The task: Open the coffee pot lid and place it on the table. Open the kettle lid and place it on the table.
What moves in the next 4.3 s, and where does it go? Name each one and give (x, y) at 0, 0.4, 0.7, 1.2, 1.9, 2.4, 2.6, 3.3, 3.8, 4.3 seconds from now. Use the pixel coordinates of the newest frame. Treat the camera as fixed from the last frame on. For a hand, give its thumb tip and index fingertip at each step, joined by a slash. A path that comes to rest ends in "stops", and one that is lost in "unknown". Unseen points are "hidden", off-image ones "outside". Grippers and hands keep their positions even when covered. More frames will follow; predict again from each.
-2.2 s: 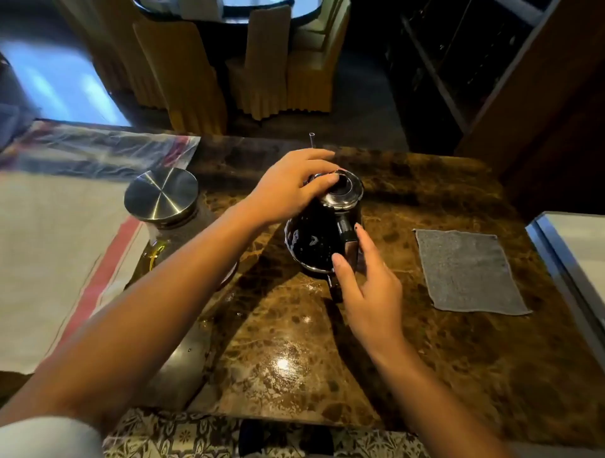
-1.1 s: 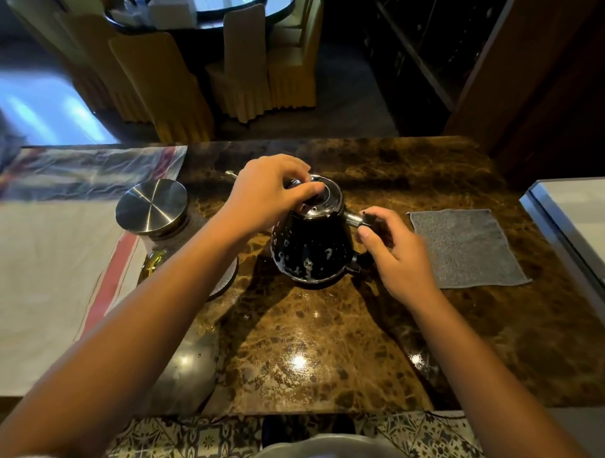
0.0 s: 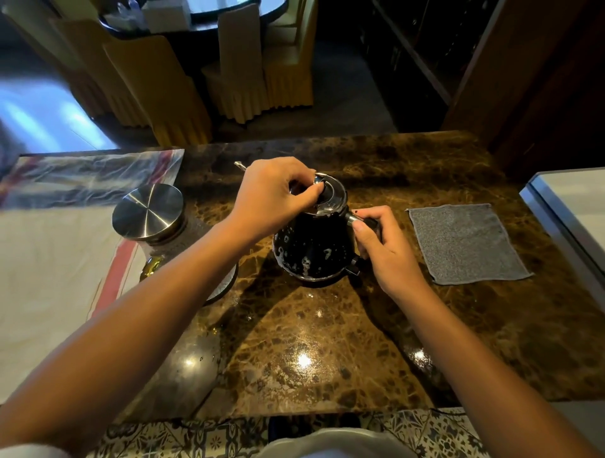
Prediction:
black gooseneck coffee pot: (315, 236) (314, 233) (312, 233) (319, 234) (340, 221) (337, 224) (337, 225) (344, 218) stops
small steel coffee pot lid with black knob: (320, 193) (300, 139) (288, 160) (264, 227) (308, 319) (322, 331) stops
textured glass kettle with amber handle: (175, 249) (175, 249) (175, 249) (175, 249) (175, 249) (175, 249) (175, 249) (175, 249) (175, 249) (165, 258)
left hand: (320, 183)/(318, 181) (296, 119)/(292, 116) (282, 144)/(279, 141) (256, 220)/(254, 207) (302, 318)/(300, 302) (320, 337)/(316, 325) (320, 338)/(316, 329) (182, 336)/(153, 307) (155, 282)/(146, 256) (156, 281)/(152, 256)
right hand: (354, 221)/(351, 217) (351, 218)/(346, 215) (353, 217)/(344, 218) (353, 225)/(345, 244) (357, 225)/(347, 241) (354, 229)/(344, 242) (354, 229)/(346, 244) (257, 237)/(248, 194) (103, 231)/(94, 184) (126, 239)/(117, 207)

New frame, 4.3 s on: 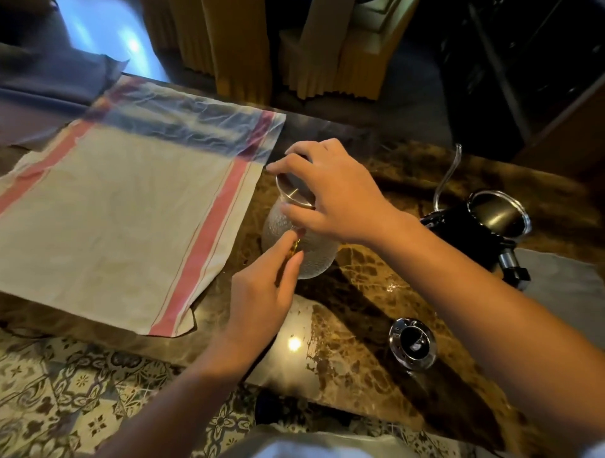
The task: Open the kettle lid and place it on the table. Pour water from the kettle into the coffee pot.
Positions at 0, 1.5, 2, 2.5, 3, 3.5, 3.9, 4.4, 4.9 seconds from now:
black gooseneck coffee pot: (475, 236) (475, 236) (475, 236) (475, 236) (475, 236) (475, 236) (475, 236) (460, 245) (461, 244)
textured glass kettle with amber handle: (301, 231) (305, 222) (307, 226) (314, 228) (312, 226) (306, 224) (303, 223) (310, 224) (315, 226)
flat round brushed steel kettle lid: (301, 186) (382, 165) (419, 226) (374, 318) (360, 322) (354, 328) (354, 328) (362, 332) (362, 332)
left hand: (298, 255)/(291, 227) (298, 251)/(301, 222) (296, 251)/(298, 223) (298, 253)/(301, 224) (298, 255)/(301, 225) (297, 256)/(302, 227) (295, 258)/(304, 227) (296, 257)/(299, 221) (297, 251)/(302, 243)
right hand: (279, 203)/(274, 166) (393, 123)/(381, 112) (441, 196)/(410, 183) (350, 322)/(377, 287) (334, 335)/(350, 292) (321, 342)/(342, 296) (318, 339)/(343, 290) (519, 277)/(527, 270) (514, 272)/(491, 283)

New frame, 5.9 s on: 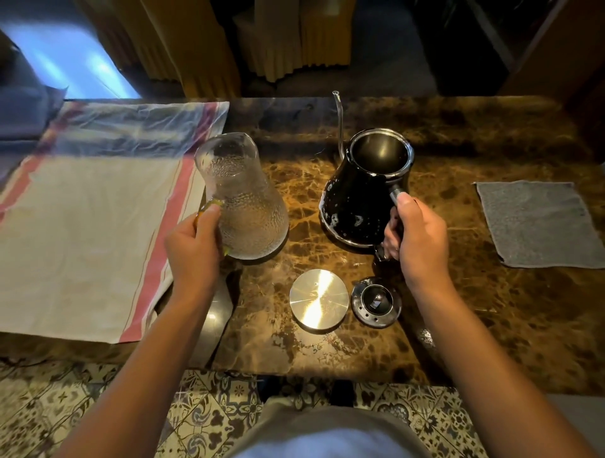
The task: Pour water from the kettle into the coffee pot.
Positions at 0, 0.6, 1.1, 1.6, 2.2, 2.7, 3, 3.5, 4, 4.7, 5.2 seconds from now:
textured glass kettle with amber handle: (243, 200) (266, 154) (282, 155) (295, 168) (292, 163) (287, 160) (285, 156) (281, 152) (282, 149) (281, 144) (282, 143)
left hand: (213, 203)/(221, 243) (238, 123)/(233, 164) (272, 103)/(236, 142) (304, 115)/(262, 136) (315, 114)/(274, 130) (307, 113)/(268, 128) (311, 103)/(276, 120) (318, 94)/(275, 104) (323, 90)/(275, 96) (331, 90)/(285, 88) (333, 90)/(286, 86)

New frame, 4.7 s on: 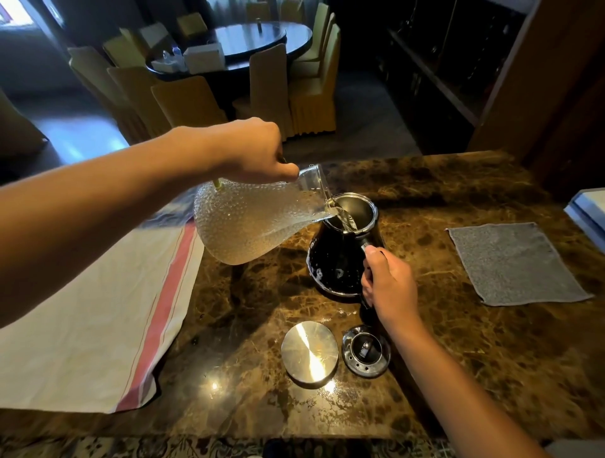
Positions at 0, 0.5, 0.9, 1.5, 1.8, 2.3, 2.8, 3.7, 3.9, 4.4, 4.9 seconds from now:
textured glass kettle with amber handle: (263, 213) (263, 213) (262, 211) (264, 209) (264, 208) (264, 206) (265, 205) (267, 238) (252, 237) (213, 232) (225, 248)
left hand: (299, 170)/(263, 171) (301, 170)/(264, 170) (301, 169)/(265, 170) (306, 167)/(271, 167) (309, 165)/(271, 167) (311, 163)/(276, 163) (313, 160)/(273, 163) (263, 197)/(236, 224) (228, 197)/(211, 231) (172, 213)/(189, 246) (182, 239)/(201, 270)

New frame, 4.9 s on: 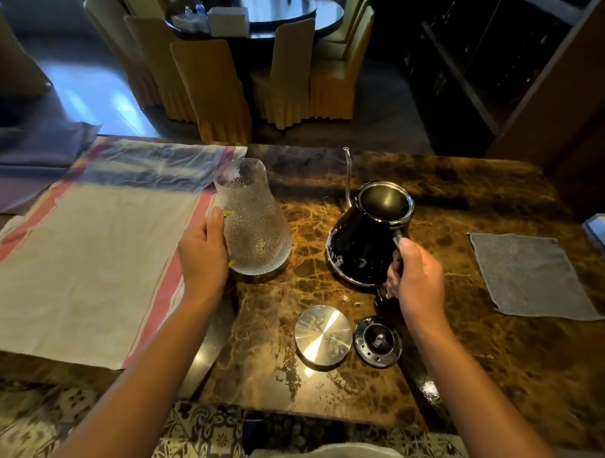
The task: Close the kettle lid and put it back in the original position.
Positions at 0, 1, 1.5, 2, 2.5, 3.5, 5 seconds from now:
black gooseneck coffee pot: (370, 236) (403, 229) (409, 225) stops
textured glass kettle with amber handle: (252, 220) (258, 224) (257, 225) (257, 227) (259, 227) (254, 239) (259, 237)
flat round brushed steel kettle lid: (323, 335) (323, 335) (323, 335) (316, 335) (282, 200) (243, 188) (242, 188)
left hand: (211, 205)/(226, 240) (229, 228)/(239, 259) (234, 230)/(242, 262) (230, 230)/(240, 265) (228, 229)/(235, 263) (231, 230)/(232, 260) (235, 233)/(254, 260)
right hand: (401, 239)/(393, 265) (437, 237)/(419, 259) (349, 299)/(362, 252) (299, 359)/(290, 316) (270, 208)/(275, 162) (222, 198)/(222, 173) (256, 209)/(248, 186)

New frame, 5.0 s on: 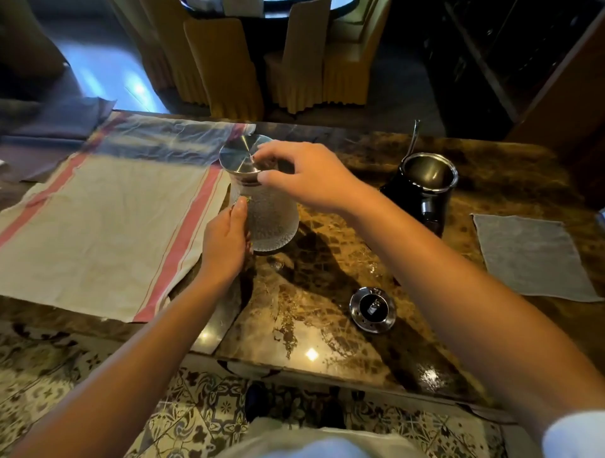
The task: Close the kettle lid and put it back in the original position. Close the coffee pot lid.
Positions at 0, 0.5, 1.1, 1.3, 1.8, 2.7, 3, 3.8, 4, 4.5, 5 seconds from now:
black gooseneck coffee pot: (418, 192) (418, 192) (418, 192) (418, 192) (412, 203) (411, 216) (408, 219) (408, 220) (408, 220) (408, 219) (399, 216)
small steel coffee pot lid with black knob: (372, 310) (372, 310) (372, 310) (368, 308) (375, 309) (442, 257) (445, 179) (420, 184) (420, 183) (416, 183) (407, 180)
left hand: (239, 199)/(256, 225) (243, 246)/(237, 230) (383, 226)/(392, 219) (408, 225)/(414, 218) (433, 229)/(428, 232) (396, 228)/(393, 236) (394, 228)/(390, 243) (390, 227)/(387, 240) (391, 227)/(388, 239) (394, 225)/(395, 236) (405, 234)/(404, 243)
right hand: (259, 173)/(253, 152) (404, 237)/(392, 221) (376, 320)/(377, 292) (365, 315)/(366, 293) (372, 309)/(374, 299) (450, 250)/(448, 242) (460, 168)/(456, 165) (416, 168)/(413, 167) (415, 168)/(412, 168) (412, 165)/(414, 163) (404, 167)/(403, 165)

